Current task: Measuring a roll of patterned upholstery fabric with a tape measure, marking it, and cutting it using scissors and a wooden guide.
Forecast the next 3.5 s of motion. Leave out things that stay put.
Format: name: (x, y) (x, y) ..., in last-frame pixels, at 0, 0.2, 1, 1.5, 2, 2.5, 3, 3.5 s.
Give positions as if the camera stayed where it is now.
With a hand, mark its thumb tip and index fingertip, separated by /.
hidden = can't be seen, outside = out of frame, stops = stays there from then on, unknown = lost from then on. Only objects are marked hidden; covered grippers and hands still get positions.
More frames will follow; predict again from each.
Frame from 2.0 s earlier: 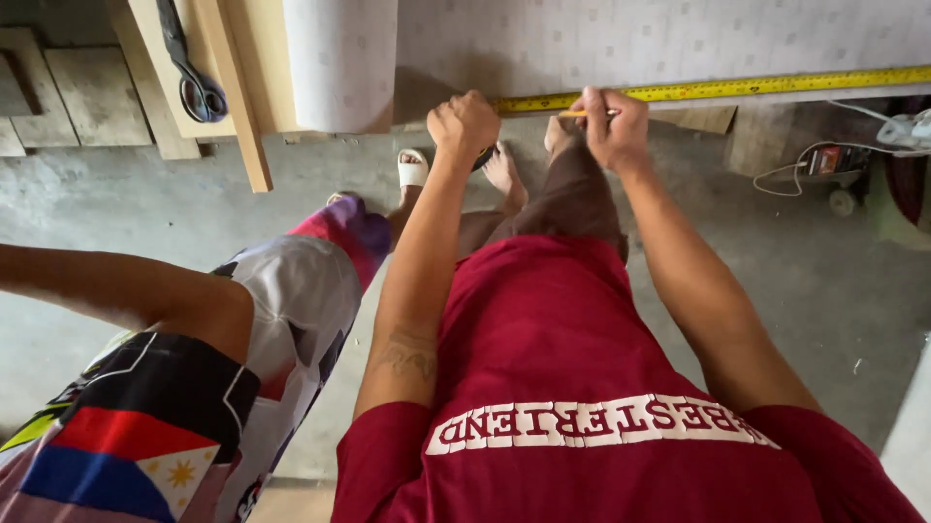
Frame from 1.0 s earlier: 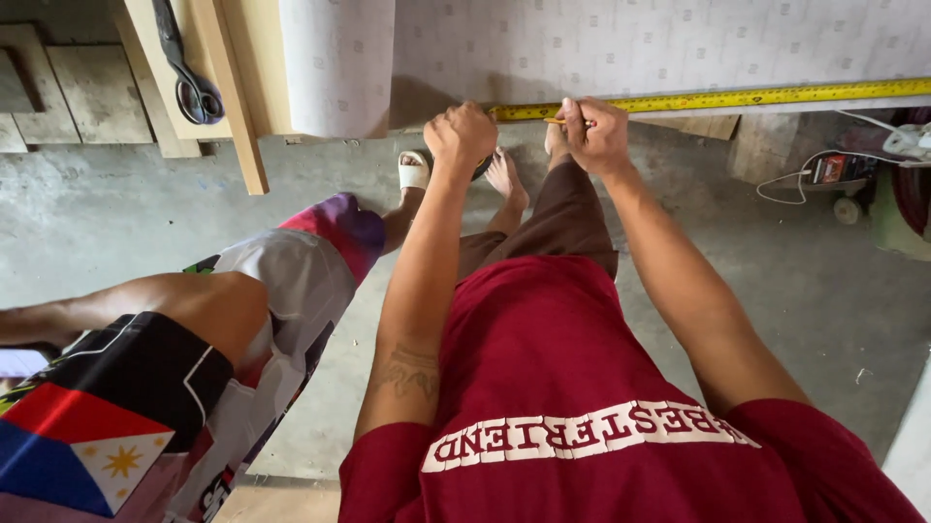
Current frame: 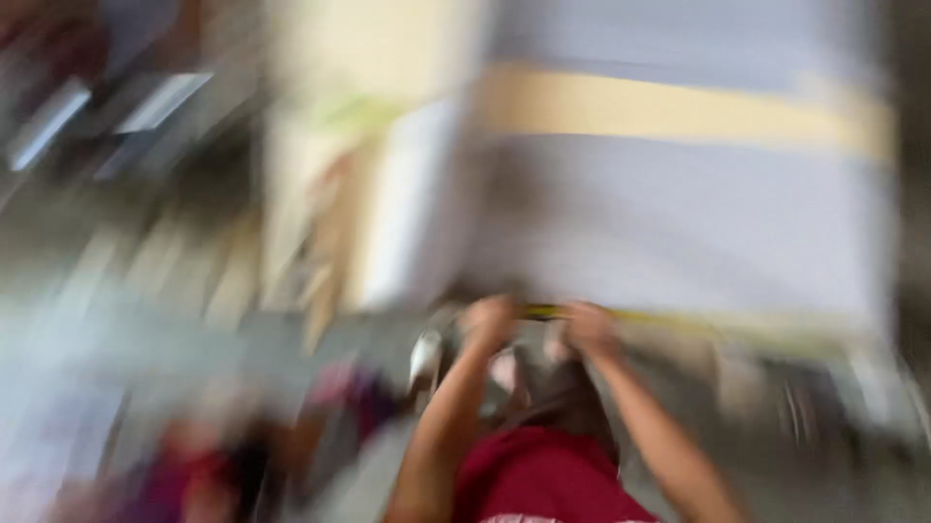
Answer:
yellow and black tape measure: (509, 317) (519, 294) (490, 291) (489, 296) (500, 319) (502, 317) (501, 317) (483, 226)
yellow pencil: hidden hidden (579, 274) (577, 277) (606, 300) (635, 323) (709, 312) hidden
left hand: (509, 322)/(494, 311) (537, 296)/(536, 297) (522, 283)/(513, 273) (516, 285)/(513, 278) (516, 301)/(513, 306) (516, 285)/(500, 295) (544, 296)/(524, 319) (495, 191)/(477, 209)
right hand: (578, 299)/(573, 300) (595, 296)/(598, 296) (572, 254)/(573, 275) (573, 259)/(569, 273) (576, 305)/(573, 304) (652, 296)/(635, 316) (745, 275)/(723, 273) (704, 172)/(698, 185)

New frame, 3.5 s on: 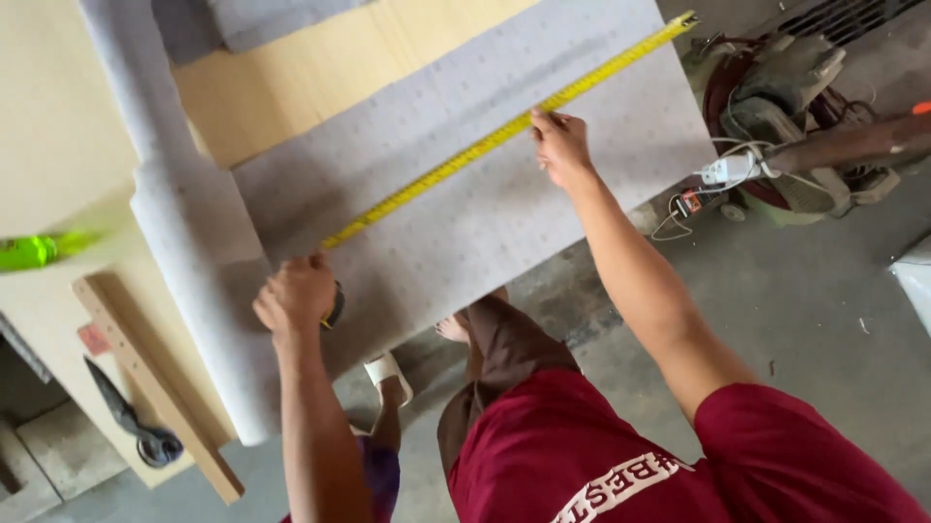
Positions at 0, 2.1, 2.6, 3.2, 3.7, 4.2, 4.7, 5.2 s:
yellow and black tape measure: (329, 302) (275, 179) (281, 165) (325, 170) (299, 176) (298, 164) stops
yellow pencil: hidden hidden hidden hidden (452, 78) (359, 95) (354, 104) (354, 104)
left hand: (319, 256)/(314, 276) (292, 136)/(301, 133) (293, 126)/(301, 120) (338, 137)/(345, 139) (307, 143)/(315, 159) (302, 147)/(314, 167) stops

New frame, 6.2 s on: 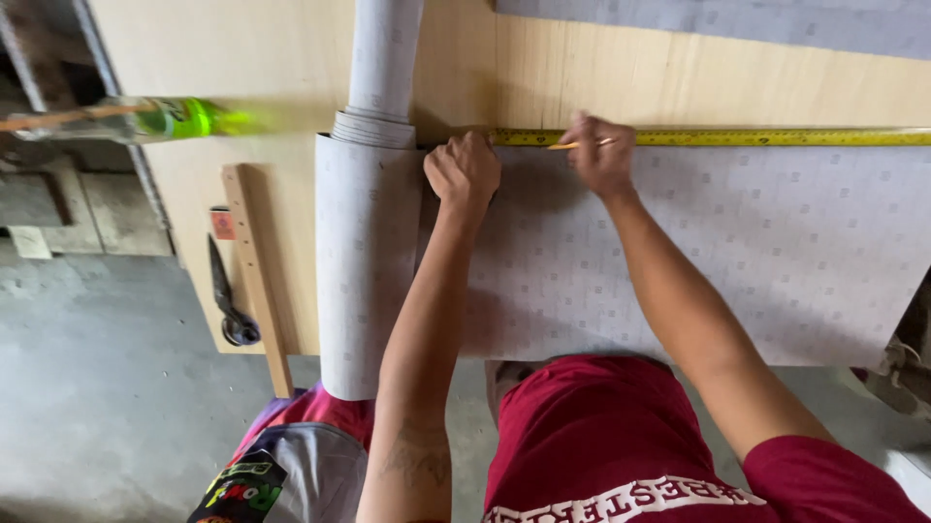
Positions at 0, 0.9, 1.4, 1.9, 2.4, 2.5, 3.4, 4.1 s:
yellow and black tape measure: (471, 171) (528, 416) (473, 487) (384, 376) (283, 301) (288, 288) (270, 289) (270, 289)
yellow pencil: (580, 144) (794, 286) (773, 265) (753, 244) (782, 274) (765, 277) (737, 284) (710, 289)
wooden guide strip with holes: (258, 280) (258, 280) (258, 280) (258, 280) (258, 280) (258, 280) (249, 281) (404, 281)
left hand: (482, 135)/(480, 168) (566, 375)/(514, 307) (496, 423)/(426, 360) (402, 323)/(346, 309) (246, 251)/(247, 247) (265, 239)/(265, 251) (255, 268)/(254, 274) (424, 307)/(414, 295)
right hand: (581, 114)/(562, 144) (857, 303)/(820, 271) unknown

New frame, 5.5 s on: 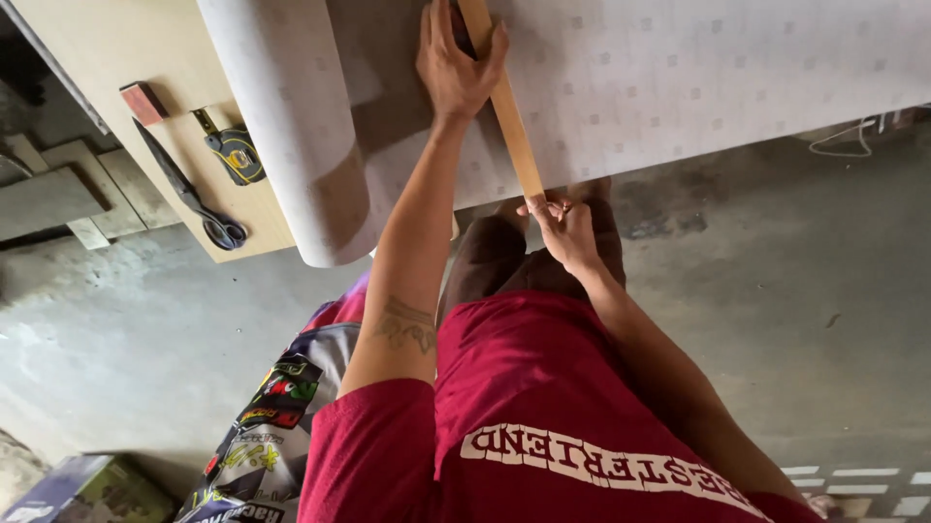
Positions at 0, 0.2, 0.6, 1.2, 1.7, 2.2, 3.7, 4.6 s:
wooden guide strip with holes: (487, 51) (477, 52) (490, 56) (485, 21) (483, 6) (489, 43) (502, 55) (496, 11)
left hand: (497, 27)/outside (485, 29)/outside (519, 32)/outside (517, 30)/outside (508, 32)/outside (499, 29)/outside (517, 26)/outside (513, 33)/outside
right hand: (530, 199)/(534, 222) (521, 206)/(513, 212) (522, 214)/(551, 237) (521, 205)/(522, 225) (523, 205)/(525, 216) (518, 206)/(515, 218) (529, 200)/(519, 208) (528, 204)/(519, 207)

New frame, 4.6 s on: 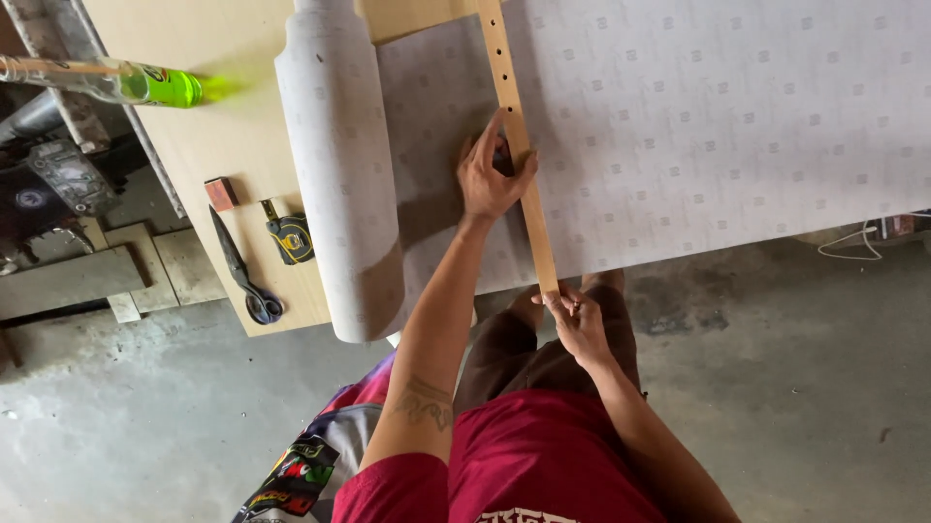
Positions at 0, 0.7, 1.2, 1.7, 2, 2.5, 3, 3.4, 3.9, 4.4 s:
yellow pencil: (573, 308) (572, 303) (570, 298) (575, 298) (575, 294) (596, 300) (532, 52) (523, 10) (517, 16) (511, 21)
wooden guide strip with holes: (516, 138) (521, 166) (517, 156) (523, 176) (526, 188) (525, 182) (511, 140) stops
left hand: (530, 154)/(497, 112) (536, 179)/(506, 150) (504, 152)/(503, 108) (526, 218)/(510, 147) (525, 221)/(513, 179) (528, 216)/(514, 160) (523, 217)/(497, 106) (499, 170)/(501, 114) (508, 188)/(505, 114) (507, 173)/(506, 110)
right hand: (548, 293)/(539, 296) (545, 291)/(553, 307) (543, 292)/(543, 302) (540, 292)/(550, 300) (540, 292)/(557, 306) (576, 284)/(565, 304) (537, 48)/(532, 56) (516, 9)/(510, 2) (503, 15)/(500, 3) (508, 19)/(500, 9)

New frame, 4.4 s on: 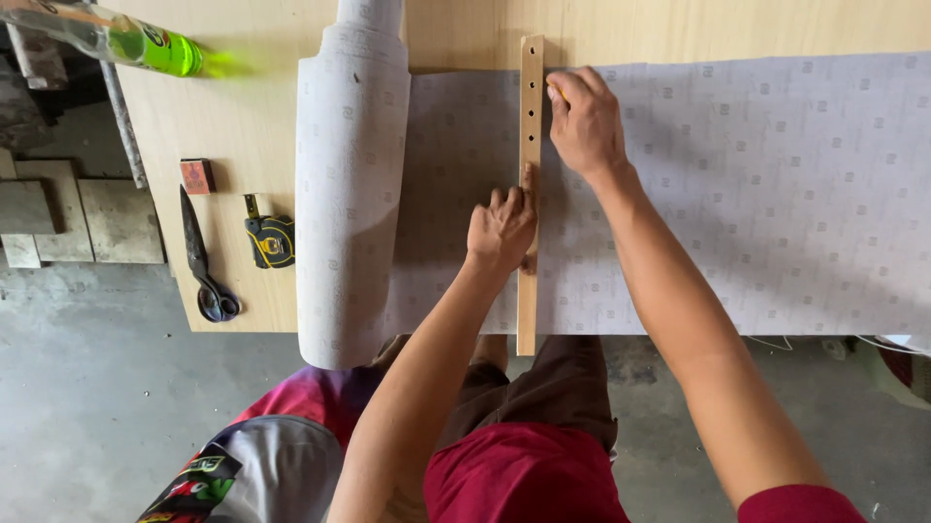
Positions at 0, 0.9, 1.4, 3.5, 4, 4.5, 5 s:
yellow pencil: (557, 92) hidden hidden hidden hidden (648, 200) (531, 241)
wooden guide strip with holes: (529, 195) (532, 191) (534, 219) (509, 195) (438, 185) (438, 204) (438, 204)
left hand: (513, 223)/(528, 167) (530, 272)/(529, 185) (536, 270)/(534, 164) (500, 266)/(486, 263) (421, 255)/(418, 250) (608, 277)/(598, 260) (525, 258)/(528, 244)
right hand: (555, 88)/(550, 77) (556, 229)/(555, 228) (561, 393)/(553, 388) unknown

